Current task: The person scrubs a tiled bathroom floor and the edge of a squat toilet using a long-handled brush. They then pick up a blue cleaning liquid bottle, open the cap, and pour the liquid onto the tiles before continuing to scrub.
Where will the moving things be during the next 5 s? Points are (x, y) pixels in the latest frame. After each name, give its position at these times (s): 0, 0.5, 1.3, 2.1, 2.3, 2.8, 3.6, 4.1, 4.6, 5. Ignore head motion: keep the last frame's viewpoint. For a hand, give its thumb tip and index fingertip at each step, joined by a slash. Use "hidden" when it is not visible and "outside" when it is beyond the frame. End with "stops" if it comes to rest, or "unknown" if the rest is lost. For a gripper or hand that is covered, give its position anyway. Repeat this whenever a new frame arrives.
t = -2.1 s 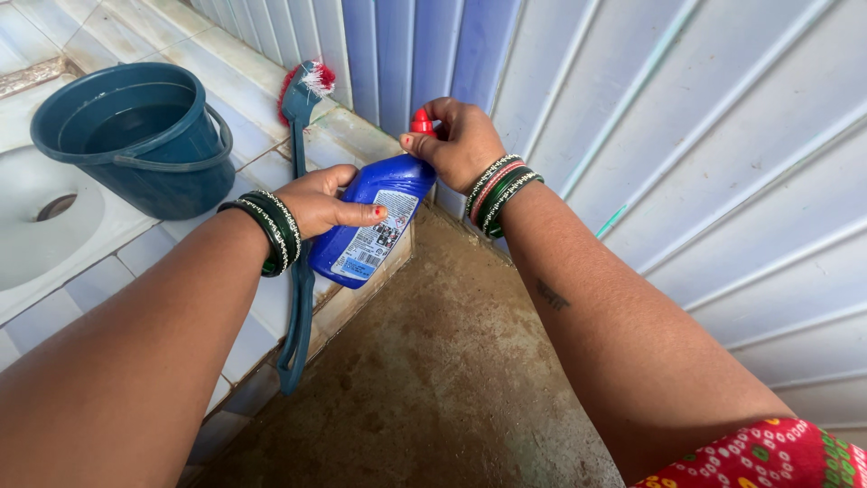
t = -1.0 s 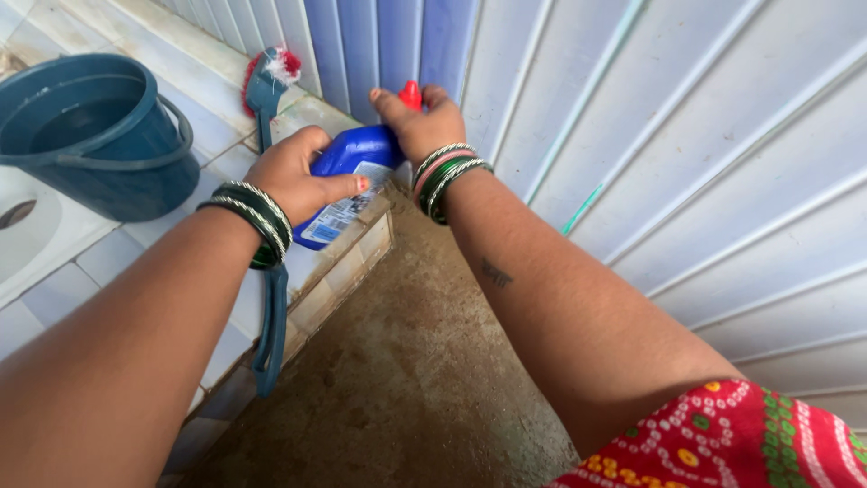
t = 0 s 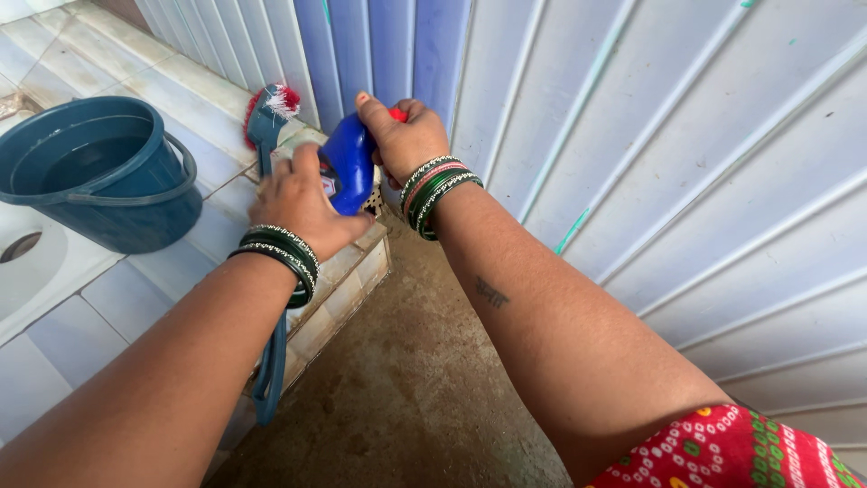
blue cleaning liquid bottle: (347, 165) (318, 207) (330, 195) (316, 193) (326, 193) (330, 170) (381, 197) (377, 193) (339, 185) (341, 188)
red bottle cap: (396, 117) (362, 138) (373, 134) (442, 268) (453, 289) stops
long-handled teal scrub brush: (268, 210) (268, 210) (268, 210) (268, 210) (268, 210) (268, 210) (244, 224) (227, 224) stops
left hand: (364, 224)/(315, 154) (342, 240)/(324, 198) (340, 241)/(313, 181) (346, 221)/(325, 189) (343, 215)/(328, 176) (320, 174)/(313, 149) (267, 283)/(241, 270) (231, 268)/(212, 262) (232, 283)/(214, 276) (235, 285)/(216, 276)
right hand: (357, 93)/(383, 116) (348, 162)/(342, 116) (350, 161)/(345, 111) (449, 306)/(456, 280) (426, 273)/(443, 243) (325, 208)/(330, 180) (397, 224)/(401, 188) (392, 216)/(394, 180) (370, 200)/(366, 168) (367, 204)/(364, 172)

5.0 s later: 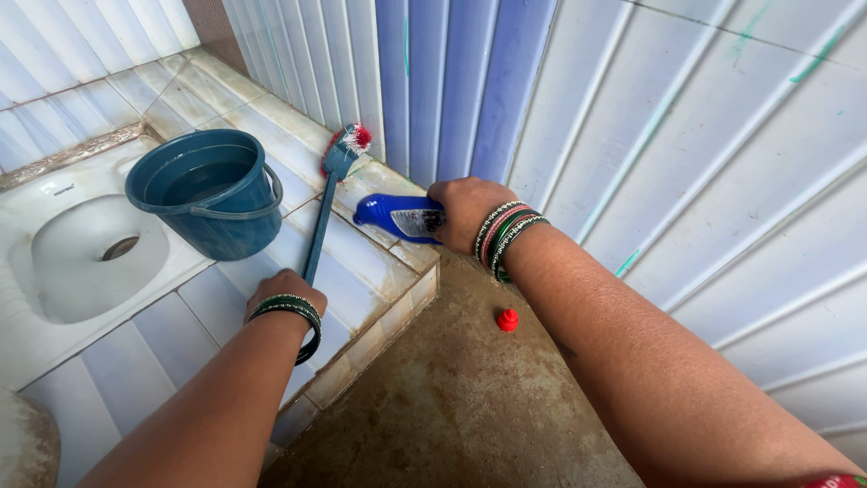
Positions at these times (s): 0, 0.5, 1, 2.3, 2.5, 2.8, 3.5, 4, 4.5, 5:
blue cleaning liquid bottle: (413, 218) (415, 215) (429, 208) (428, 210) (435, 218) (434, 216) (431, 212) stops
left hand: (307, 297)/(290, 288) (327, 263)/(309, 245) (328, 271)/(316, 256) (330, 275)/(320, 260) stops
right hand: (436, 234)/(434, 206) (443, 230)/(437, 204) (458, 221)/(453, 194) (467, 213)/(454, 196) (467, 213)/(457, 199) (466, 216)/(457, 199) (465, 215)/(459, 198) (460, 208)/(456, 194) (465, 208)/(459, 194) (466, 208)/(458, 187)

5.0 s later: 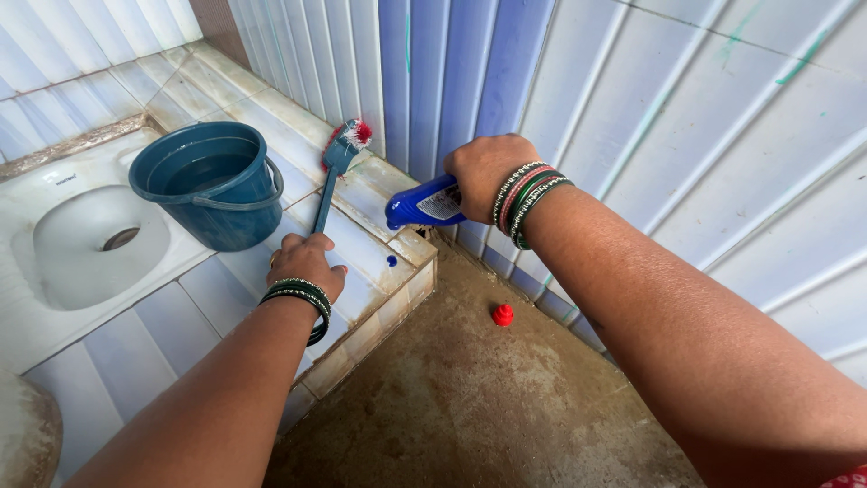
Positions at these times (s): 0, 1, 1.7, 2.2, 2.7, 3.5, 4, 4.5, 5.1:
blue cleaning liquid bottle: (433, 202) (407, 193) (414, 203) (416, 204) (419, 224) (423, 225) (425, 221) (424, 215) (432, 221)
red bottle cap: (503, 314) (503, 314) (499, 313) (490, 191) (468, 144) (482, 175) (487, 197) (483, 185) (491, 202)
left hand: (343, 272)/(327, 246) (407, 189)/(403, 202) (423, 212)/(404, 203) (426, 218)/(400, 204) (424, 236)/(407, 214) (433, 235)/(420, 210) (429, 237)/(418, 201) (426, 230)/(417, 194) (432, 238)/(424, 200)
right hand: (468, 203)/(461, 182) (414, 207)/(417, 195) (508, 332)/(483, 303) (486, 187)/(482, 185) (460, 153)/(447, 138) (456, 153)/(467, 160) (455, 178)/(498, 195) (454, 169)/(484, 173) (457, 179)/(493, 193)

